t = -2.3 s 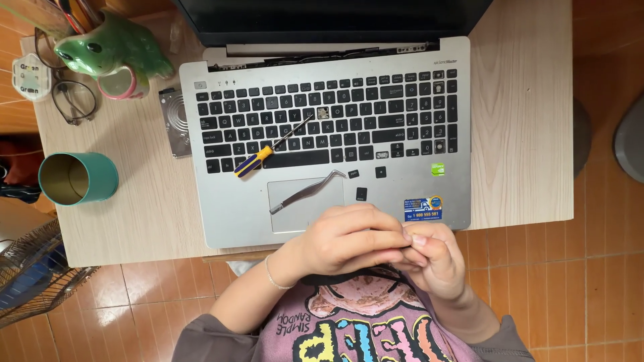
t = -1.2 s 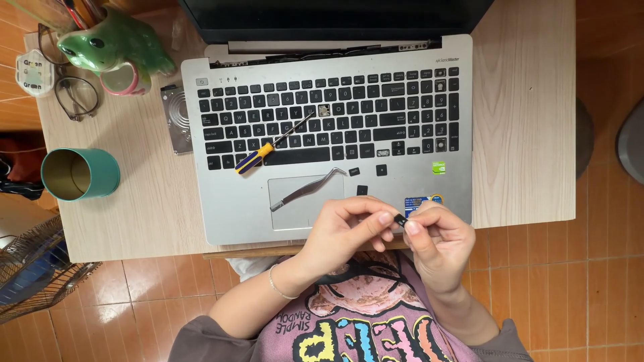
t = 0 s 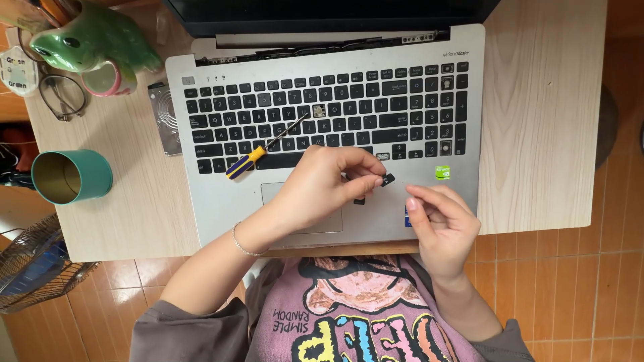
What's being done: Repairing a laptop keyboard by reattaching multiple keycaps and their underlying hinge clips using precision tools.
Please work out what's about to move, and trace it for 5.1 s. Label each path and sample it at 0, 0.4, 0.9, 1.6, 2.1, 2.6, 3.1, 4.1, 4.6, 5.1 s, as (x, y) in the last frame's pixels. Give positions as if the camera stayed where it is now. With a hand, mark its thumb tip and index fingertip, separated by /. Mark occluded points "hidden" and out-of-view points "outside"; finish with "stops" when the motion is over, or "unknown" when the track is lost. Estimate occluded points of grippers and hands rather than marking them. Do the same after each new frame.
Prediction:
small narrow black arrow keycap: (388, 179) (390, 188) (388, 197) (390, 209) (388, 206) (384, 165) (390, 148) (388, 148) (385, 148) (382, 149)
left hand: (376, 180)/(380, 174) (379, 189)/(383, 181) (381, 203)/(389, 188) (375, 204)/(380, 206) (376, 211)/(377, 208) (378, 164)/(376, 158) (384, 149)/(381, 149) (381, 147)/(371, 144) (381, 156)/(380, 140) (347, 134)/(343, 133)
right hand: (411, 200)/(410, 187) (395, 200)/(396, 192) (394, 208)/(394, 200) (403, 211)/(398, 210) (395, 211)/(396, 205) (415, 181)/(417, 173) (409, 169)/(404, 154) (401, 171)/(391, 149) (397, 174)/(393, 158) (398, 169)/(392, 150)

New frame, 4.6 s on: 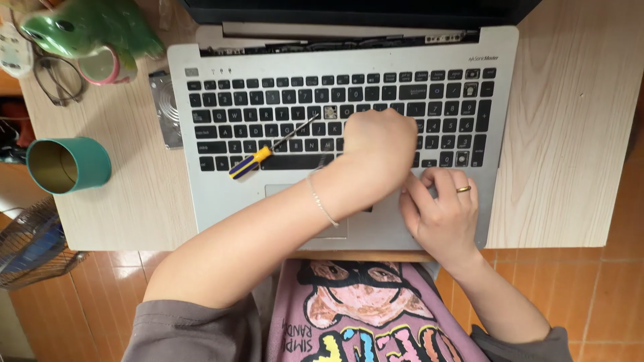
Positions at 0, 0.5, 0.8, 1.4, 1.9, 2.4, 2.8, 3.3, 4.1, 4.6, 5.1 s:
left hand: (392, 171)/(391, 154) (359, 152)/(355, 149) (319, 192)/(320, 190) (289, 210)/(293, 206) (291, 215)/(293, 209) (283, 215)/(285, 209) (283, 223)/(289, 218) (365, 248)/(366, 235) (400, 215)/(403, 187) (359, 220)/(356, 200) (310, 224)/(306, 209)
right hand: (408, 191)/(404, 175) (410, 188)/(405, 168) (408, 199)/(398, 168) (429, 195)/(401, 170) (411, 179)/(397, 171) (403, 209)/(405, 180) (396, 217)/(404, 181) (428, 217)/(439, 184) (410, 200)/(413, 175) (399, 202)/(422, 168) (390, 220)/(387, 197)

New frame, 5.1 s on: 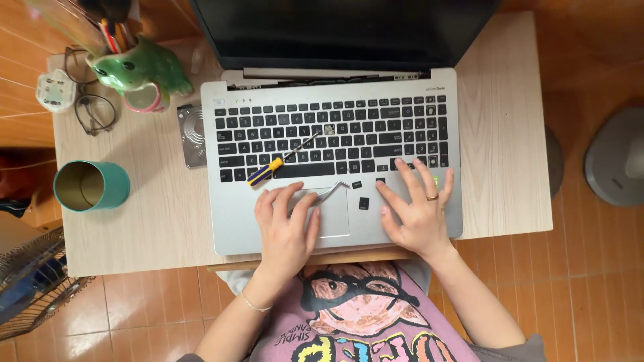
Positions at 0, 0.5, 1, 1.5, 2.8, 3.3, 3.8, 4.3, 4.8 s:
large square black keycap: (363, 203) (363, 203) (363, 203) (363, 203) (363, 203) (370, 196) (368, 213) (436, 162) (433, 157)
curved metal tweezers: (322, 197) (316, 201) (314, 204) (314, 196) (316, 188) (307, 185) stops
left hand: (315, 211)/(312, 196) (303, 209)/(304, 198) (294, 218)/(294, 206) (302, 207)/(304, 198) (322, 209)/(327, 199) (341, 212)/(344, 202) (346, 228)/(349, 218) (355, 239)/(357, 230) (357, 237)/(361, 231)
right hand: (383, 207)/(379, 187) (393, 218)/(422, 172) (390, 219)/(412, 176) (383, 207)/(402, 164) (390, 184)/(392, 168) (371, 206)/(373, 188) (369, 217)/(374, 211) (445, 167)/(447, 158) (439, 156)/(441, 149)

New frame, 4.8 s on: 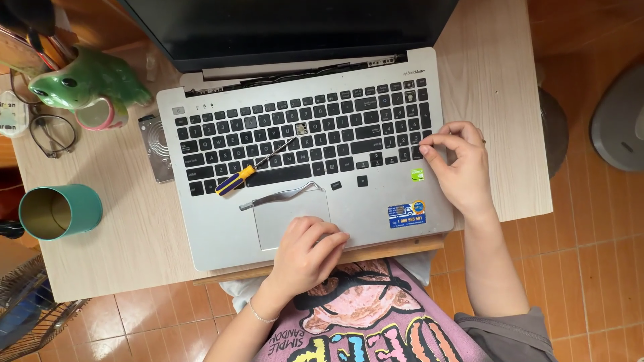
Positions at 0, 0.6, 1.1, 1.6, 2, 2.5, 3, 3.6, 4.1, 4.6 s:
large square black keycap: (418, 151) (402, 261) (372, 240) (357, 210) stops
yellow and blue screwdriver: (253, 169) (253, 169) (253, 169) (253, 169) (258, 166) (260, 174) (373, 186) (386, 164) (384, 166) (386, 154)
left hand: (341, 243)/(344, 237) (383, 260)/(391, 240) (362, 233)/(361, 223) (286, 212)/(286, 198) (274, 202)/(268, 185) (259, 183)/(248, 172) (369, 206)/(380, 179) (376, 196)/(388, 161) (371, 196)/(384, 163) (376, 172)/(379, 160)
right hand: (422, 150)/(423, 142) (410, 258)/(420, 261) (375, 246)/(384, 240) (364, 217)/(366, 206) (373, 221)/(374, 205) (447, 192)/(448, 186) (432, 166)/(427, 153) (434, 166)/(421, 145) stops

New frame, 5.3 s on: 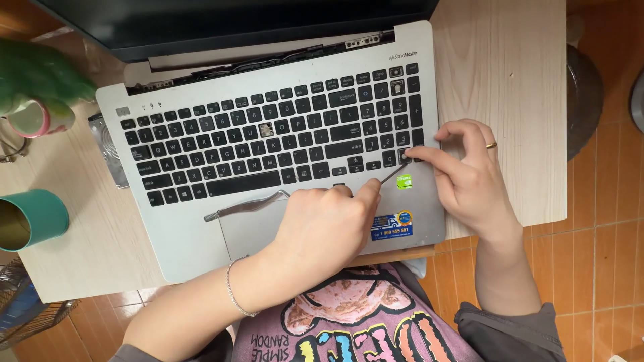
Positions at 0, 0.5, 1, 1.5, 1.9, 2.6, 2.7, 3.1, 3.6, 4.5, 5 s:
yellow and blue screwdriver: (383, 181) (388, 200) (374, 205) (351, 169) (368, 145) (412, 189) (419, 196) hidden hidden (463, 144) hidden
left hand: (364, 206)/(367, 189) (378, 237)/(381, 194) (362, 241)/(372, 190) (338, 183)/(361, 157) (352, 162)/(363, 148) (402, 171)/(393, 169) (399, 175)/(404, 180) (425, 130)/(414, 131) (394, 101)/(389, 106) (420, 169)/(442, 151) (450, 114)/(463, 100)
right hand: (440, 163)/(414, 151) (440, 161)/(412, 153) (429, 159)/(413, 151) (413, 183)/(418, 168) (388, 200)/(407, 168) (394, 192)/(406, 171) (395, 193)/(405, 177) (385, 206)/(406, 175) (384, 203)/(406, 173) (382, 209)/(418, 168) (385, 198)/(406, 169)

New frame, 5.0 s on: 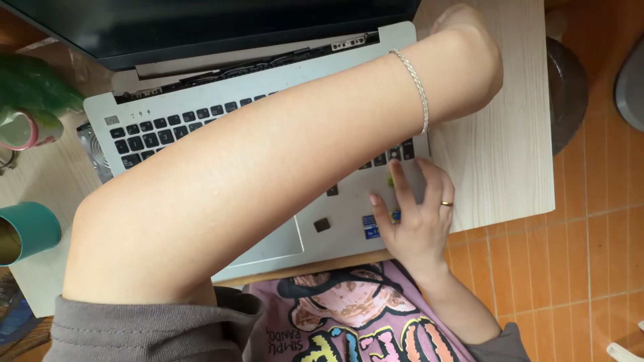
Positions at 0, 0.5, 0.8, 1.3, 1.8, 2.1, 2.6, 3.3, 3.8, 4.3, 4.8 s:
large square black keycap: (322, 224) (322, 224) (322, 224) (322, 224) (322, 224) (322, 224) (322, 224) (314, 232) (331, 262) (352, 267) (365, 254)
yellow and blue screwdriver: hidden hidden hidden hidden (398, 123) (351, 142) (236, 188) (171, 219) (181, 224) stops
left hand: (436, 108)/(449, 94) (443, 111)/(436, 104) (411, 92)/(418, 91) (420, 109)/(419, 111) (391, 85)/(397, 85) (411, 107)/(407, 107) (224, 208)/(253, 184) (178, 219)/(167, 209) (281, 269)/(284, 254) (345, 263)/(352, 252) (364, 258)/(364, 249)
right hand: (375, 195)/(393, 165) (379, 199)/(393, 170) (375, 197)/(393, 167) (376, 196)/(393, 168) (375, 195)/(394, 165) (375, 194)/(394, 165) (387, 180)/(396, 154) (330, 234)/(327, 220) (350, 253)/(351, 251) (366, 263)/(367, 255) (406, 212)/(401, 204)

